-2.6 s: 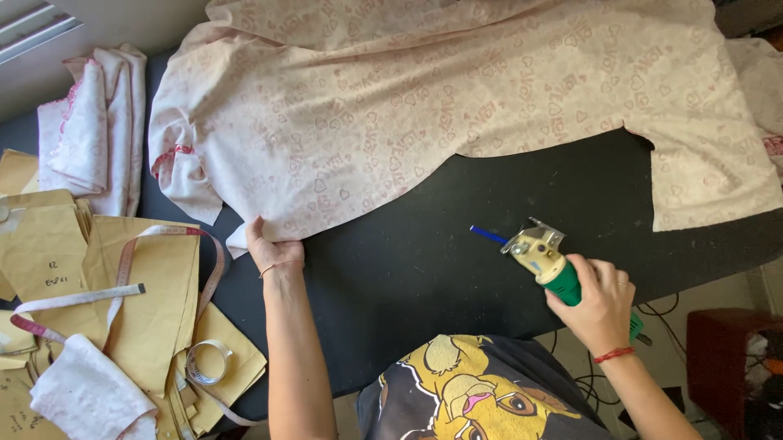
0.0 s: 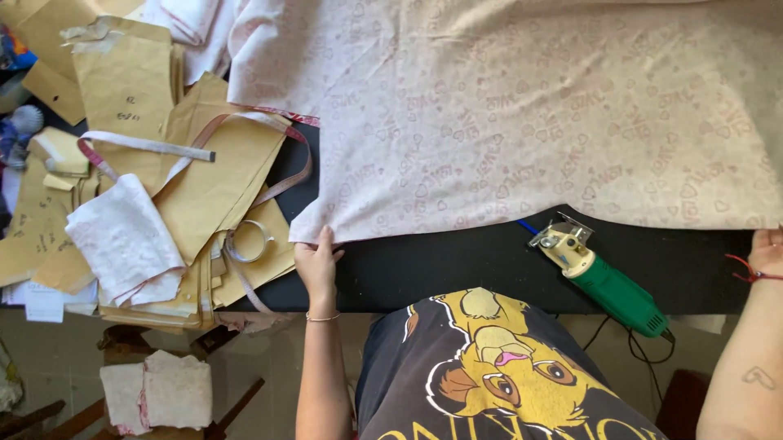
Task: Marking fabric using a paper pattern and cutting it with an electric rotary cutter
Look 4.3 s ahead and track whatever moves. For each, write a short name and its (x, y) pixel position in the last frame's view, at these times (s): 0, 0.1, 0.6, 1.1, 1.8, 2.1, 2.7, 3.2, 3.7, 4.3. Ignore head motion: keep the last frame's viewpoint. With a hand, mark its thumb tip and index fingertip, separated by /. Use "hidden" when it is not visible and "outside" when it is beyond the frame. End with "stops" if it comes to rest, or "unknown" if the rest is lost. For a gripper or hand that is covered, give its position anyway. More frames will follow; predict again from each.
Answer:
green electric rotary cutter: (599, 279) (599, 279) (599, 279) (575, 288) (493, 291) stops
large pink heart-print fabric: (514, 116) (525, 112) (401, 146) stops
blue pen: (527, 227) (527, 227) (527, 227) (527, 227) (527, 227) (547, 220) (581, 242) (506, 244) (501, 251) (513, 249)
long brown paper trouser pattern: (220, 171) (220, 171) (220, 171) (220, 171) (114, 130) (82, 156) (186, 178) (186, 178) (186, 178) (201, 181)
pink and white measuring tape: (196, 144) (196, 144) (196, 144) (196, 144) (198, 194) (195, 206) (246, 221) (250, 219) (225, 241) (225, 227)
left hand: (326, 227)/(327, 232) (322, 230)/(323, 238) (358, 228)/(365, 222) (290, 227)/(284, 223) (93, 190)/(88, 191) (134, 213)/(121, 213) (220, 256)/(222, 256) (355, 209)/(327, 204) (269, 184)/(266, 183) (264, 145)/(253, 124)
right hand: outside/(780, 215) outside (632, 251)/(653, 247) (543, 305)/(562, 280) (552, 229)/(565, 214) (560, 220)/(565, 218) (582, 250)/(588, 242) (510, 208)/(482, 230) (499, 214)/(486, 227) (507, 210)/(493, 223)

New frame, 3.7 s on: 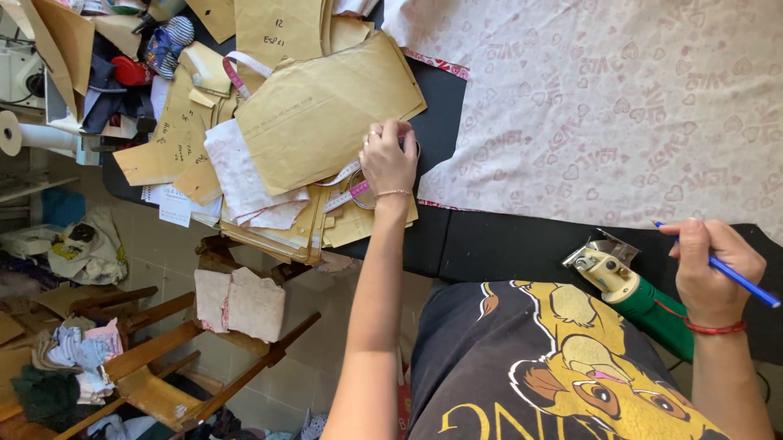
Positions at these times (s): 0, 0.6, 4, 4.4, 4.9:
blue pen: (722, 266) (734, 277) hidden outside (775, 158)
long brown paper trouser pattern: (328, 112) (332, 117) (714, 140) (725, 147) (737, 137)
pink and white measuring tape: (352, 183) (349, 168) stops
left hand: (408, 133)/(405, 131) (401, 90)/(397, 65) (499, 130)/(492, 101) (510, 127)/(508, 98) (504, 151)/(493, 153)

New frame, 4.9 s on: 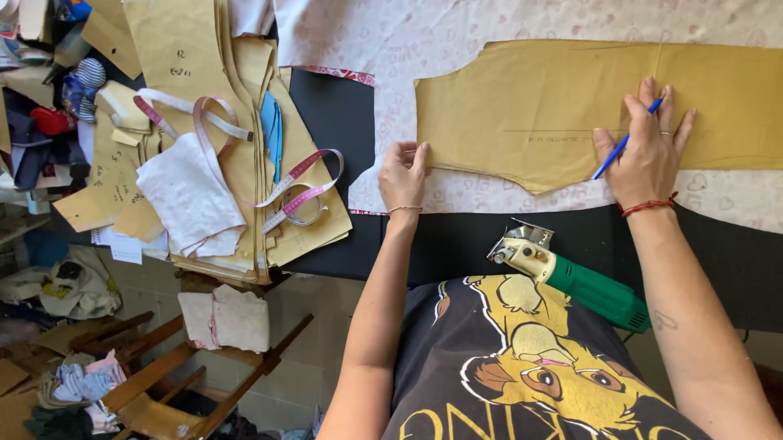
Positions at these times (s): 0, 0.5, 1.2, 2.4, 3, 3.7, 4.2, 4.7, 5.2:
blue pen: (628, 138) (624, 142) (623, 138) outside outside outside outside outside (626, 171)
long brown paper trouser pattern: (636, 104) (630, 109) (630, 105) (653, 106) stops
left hand: (424, 145)/(417, 147) (420, 142)/(414, 152) (419, 142)/(410, 149) (631, 113)/(660, 97) outside outside outside outside (533, 171)/(539, 156)
right hand: (596, 129)/(627, 102) (594, 131)/(622, 106) (595, 130)/(623, 101) outside outside outside outside outside (607, 179)/(603, 172)

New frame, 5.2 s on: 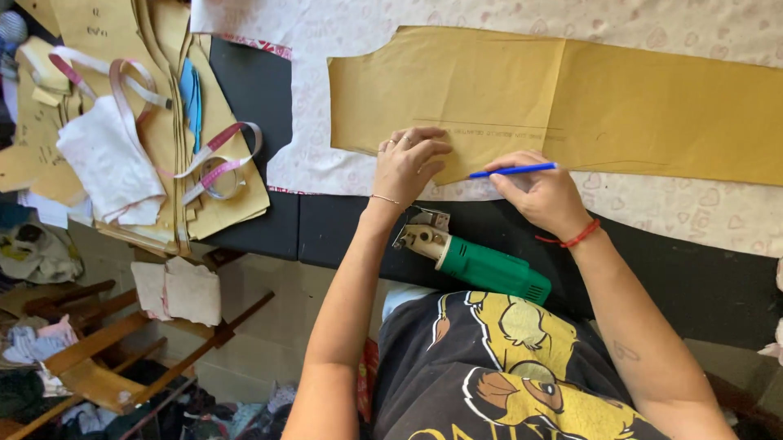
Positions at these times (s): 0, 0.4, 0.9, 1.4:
blue pen: (513, 170) (488, 172) (715, 160) outside
left hand: (445, 163)/(450, 149) (447, 172)/(460, 147) stops
right hand: (496, 177)/(492, 169) (473, 180)/(469, 173) (678, 169)/(678, 165) outside

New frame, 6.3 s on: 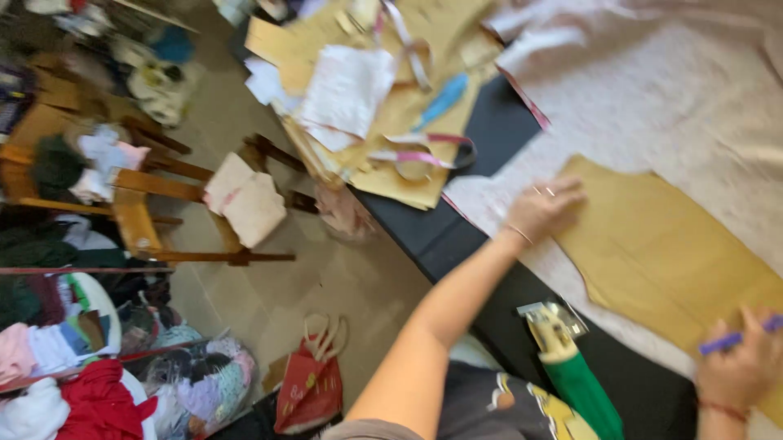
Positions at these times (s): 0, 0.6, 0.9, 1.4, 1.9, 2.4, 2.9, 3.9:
blue pen: (740, 336) (570, 228) (586, 241) (634, 330) (634, 331) (634, 291) (575, 244) (569, 185)
pink and white measuring tape: (418, 147) (418, 147) (418, 147) (418, 147) (418, 147) (418, 147) (420, 145) (423, 131)
left hand: (572, 207)/(582, 196) (537, 195)/(560, 196) (536, 196)/(559, 197) (519, 201)/(558, 199) (522, 207)/(558, 199) (419, 163)/(423, 157) (416, 75)/(423, 69) (533, 175)/(545, 159)
right hand: (724, 323)/(743, 309) (548, 226)/(547, 218) (568, 238)/(569, 230) (615, 320)/(611, 315) (616, 323)/(614, 317) (624, 273)/(621, 268) (556, 234)/(557, 222) (544, 183)/(552, 166)

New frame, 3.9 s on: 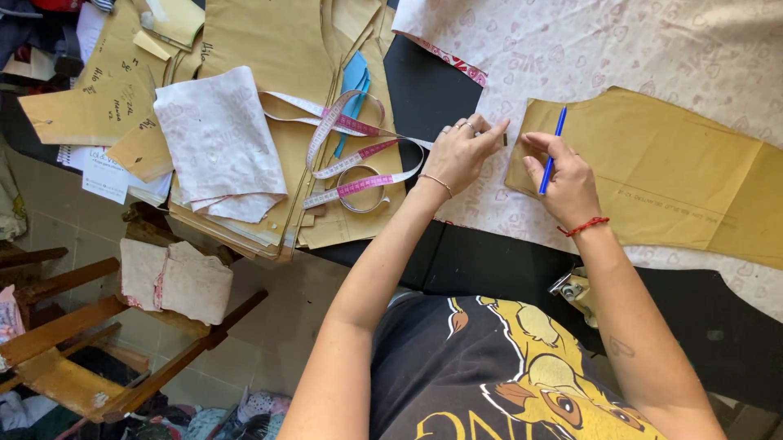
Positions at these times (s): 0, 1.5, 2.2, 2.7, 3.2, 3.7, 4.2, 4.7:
blue pen: (553, 150) (550, 152) (534, 119) (638, 135) (673, 93) (763, 137) (598, 190) (516, 168)
pink and white measuring tape: (346, 141) (355, 142) (357, 136) (357, 136) (357, 136) (357, 136) (341, 135) (332, 128)
left hand: (499, 145)/(505, 123) (498, 181)/(493, 147) (497, 184)/(492, 149) (477, 184)/(473, 149) (534, 162)/(548, 154) (538, 175)/(544, 152) (422, 118)/(428, 103) (425, 101)/(429, 87)
right hand: (523, 157)/(524, 135) (534, 162)/(522, 131) (501, 125)/(501, 118) (603, 117)/(609, 116) (643, 85)/(643, 84) (731, 123)/(738, 120) (572, 196)/(581, 164) (498, 182)/(499, 146)

